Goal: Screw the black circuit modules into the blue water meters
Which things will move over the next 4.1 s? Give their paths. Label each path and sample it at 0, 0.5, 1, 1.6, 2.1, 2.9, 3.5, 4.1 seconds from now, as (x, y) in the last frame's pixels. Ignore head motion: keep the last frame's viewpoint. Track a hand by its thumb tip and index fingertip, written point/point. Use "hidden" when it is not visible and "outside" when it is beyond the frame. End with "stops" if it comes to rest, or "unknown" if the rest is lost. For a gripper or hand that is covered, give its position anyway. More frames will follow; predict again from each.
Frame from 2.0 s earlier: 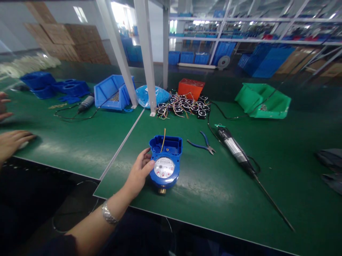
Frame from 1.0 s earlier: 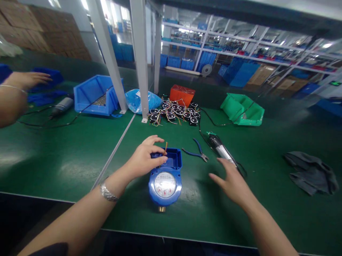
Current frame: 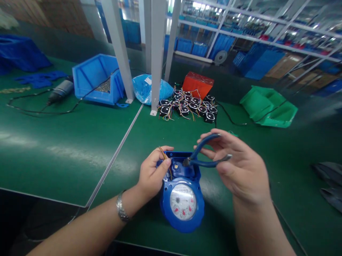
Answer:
blue-handled cutting pliers: (203, 155) (187, 156) (186, 158) (267, 150) (218, 167) (218, 167) hidden hidden
black circuit module with wires: (210, 117) (210, 117) (210, 117) (210, 117) (210, 117) (214, 126) (202, 137) (190, 164)
left hand: (169, 158)/(170, 164) (167, 158)/(170, 162) (168, 158)/(171, 161) (168, 158)/(172, 157) (168, 158)/(172, 160) (171, 158)/(171, 163) (176, 160)/(171, 140) (162, 151)/(162, 146)
right hand: (220, 162)/(219, 130) (194, 163)/(196, 138) (190, 164)/(195, 139) (274, 161)/(288, 126) (205, 152)/(212, 141) (214, 127)/(219, 126) (201, 145)/(206, 141) (194, 174)/(188, 157)

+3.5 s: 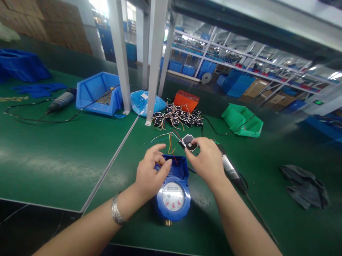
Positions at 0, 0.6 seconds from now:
black circuit module with wires: (189, 143) (178, 165)
left hand: (169, 160)/(164, 144) (157, 152)/(158, 148)
right hand: (188, 149)/(192, 145) (183, 172)/(178, 157)

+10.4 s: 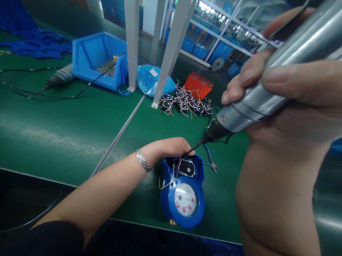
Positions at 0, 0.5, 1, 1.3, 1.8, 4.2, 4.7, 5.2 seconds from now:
blue water meter: (183, 192) (184, 191) (183, 190) (190, 190) (194, 183) (207, 179) (235, 217) outside
black circuit module with wires: (186, 168) (188, 168) (188, 168) (194, 170) hidden hidden hidden hidden
electric screwdriver: (267, 92) (236, 128) (234, 146) (233, 159) stops
left hand: (196, 155)/(189, 159) (196, 153)/(189, 160) (170, 159)/(164, 150) (186, 177)/(184, 167) (198, 186)/(191, 154) (203, 215)/(197, 170) unknown
right hand: (292, 50)/(264, 39) (229, 134)/(235, 124) unknown

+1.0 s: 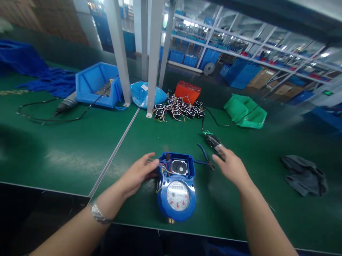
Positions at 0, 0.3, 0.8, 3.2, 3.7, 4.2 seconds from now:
blue water meter: (177, 188) (182, 187) (186, 179) (196, 174) (223, 204) outside
electric screwdriver: (225, 142) (225, 154) stops
left hand: (161, 159)/(158, 154) (175, 174)/(176, 166) (186, 180)/(181, 154) (195, 208)/(187, 167) unknown

